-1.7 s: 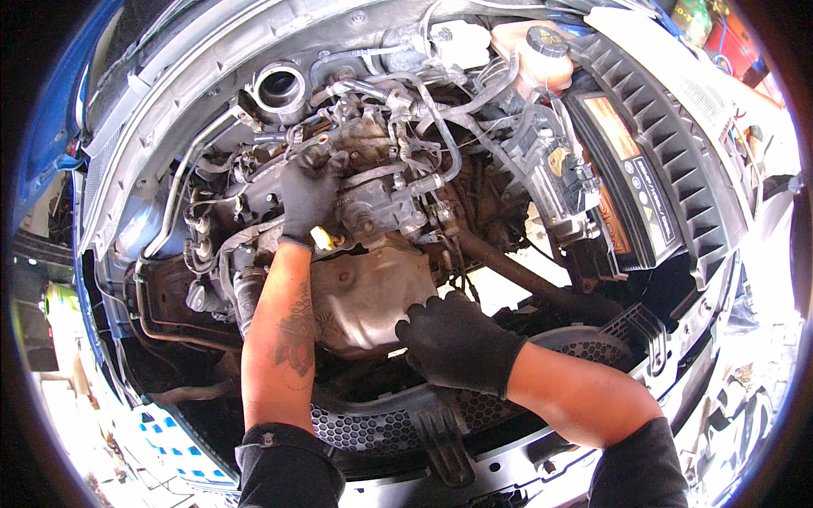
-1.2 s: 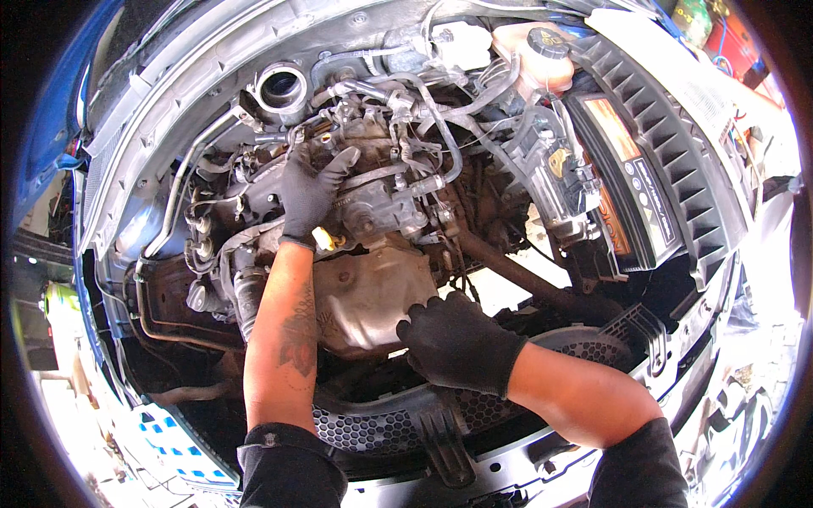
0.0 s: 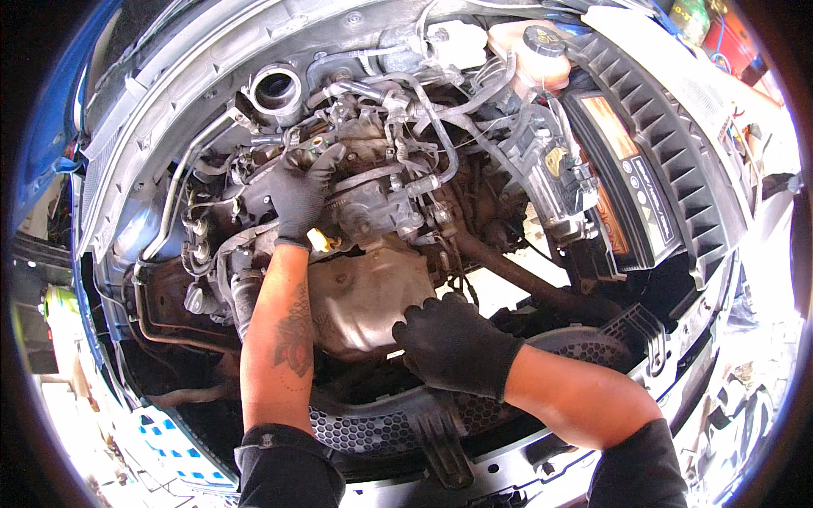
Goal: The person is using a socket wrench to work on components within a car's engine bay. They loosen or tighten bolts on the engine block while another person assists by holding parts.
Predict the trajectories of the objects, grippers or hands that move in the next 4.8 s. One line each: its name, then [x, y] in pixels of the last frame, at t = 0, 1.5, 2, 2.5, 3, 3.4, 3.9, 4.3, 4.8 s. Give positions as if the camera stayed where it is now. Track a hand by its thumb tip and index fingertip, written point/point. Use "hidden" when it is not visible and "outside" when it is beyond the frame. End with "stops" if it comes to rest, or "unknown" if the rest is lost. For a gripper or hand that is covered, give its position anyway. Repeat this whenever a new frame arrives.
metal socket extension bar: [318, 151] [322, 147] [317, 151] [318, 149] [316, 150] [297, 163] [312, 154] [321, 154] [323, 149]
left hand: [338, 155]/[329, 161] [343, 157]/[338, 156] [339, 161]/[335, 161] [344, 156]/[337, 154] [337, 160]/[329, 159] [326, 170]/[325, 164] [334, 166]/[324, 161] [333, 160]/[330, 162] [348, 154]/[339, 158]
right hand: [413, 356]/[416, 340] [414, 358]/[415, 343] [411, 358]/[413, 342] [414, 358]/[416, 343] [409, 358]/[411, 342] [394, 353]/[401, 347] [406, 354]/[408, 348] [412, 354]/[413, 345] [414, 358]/[418, 348]

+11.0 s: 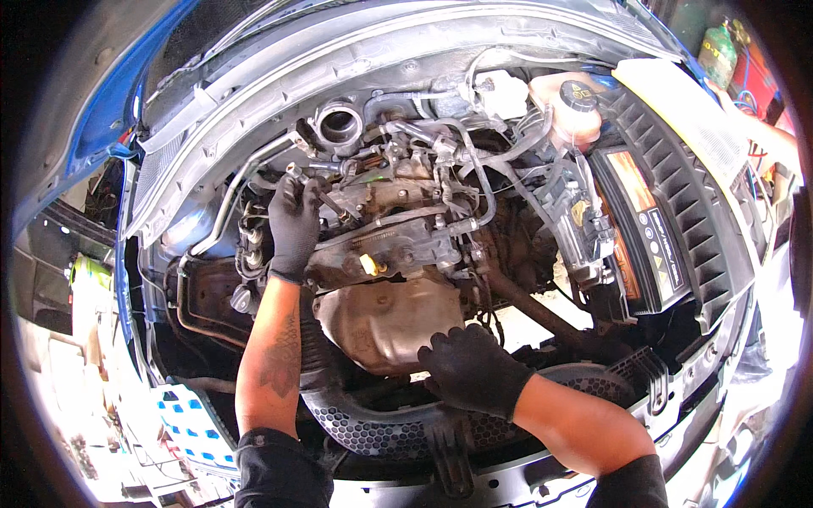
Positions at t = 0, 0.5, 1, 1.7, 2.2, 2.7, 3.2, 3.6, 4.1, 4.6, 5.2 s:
metal socket extension bar: [315, 190] [333, 205] [334, 203] [334, 204] [332, 205] [335, 205] [340, 207] [334, 206] stops
left hand: [316, 181]/[318, 182] [351, 209]/[353, 205] [346, 209]/[349, 201] [349, 201]/[341, 199] [350, 204]/[341, 200] [351, 206]/[346, 195] [354, 208]/[352, 202] [353, 206]/[349, 198] [349, 209]/[349, 201] [352, 209]/[339, 212] [354, 210]/[351, 202]

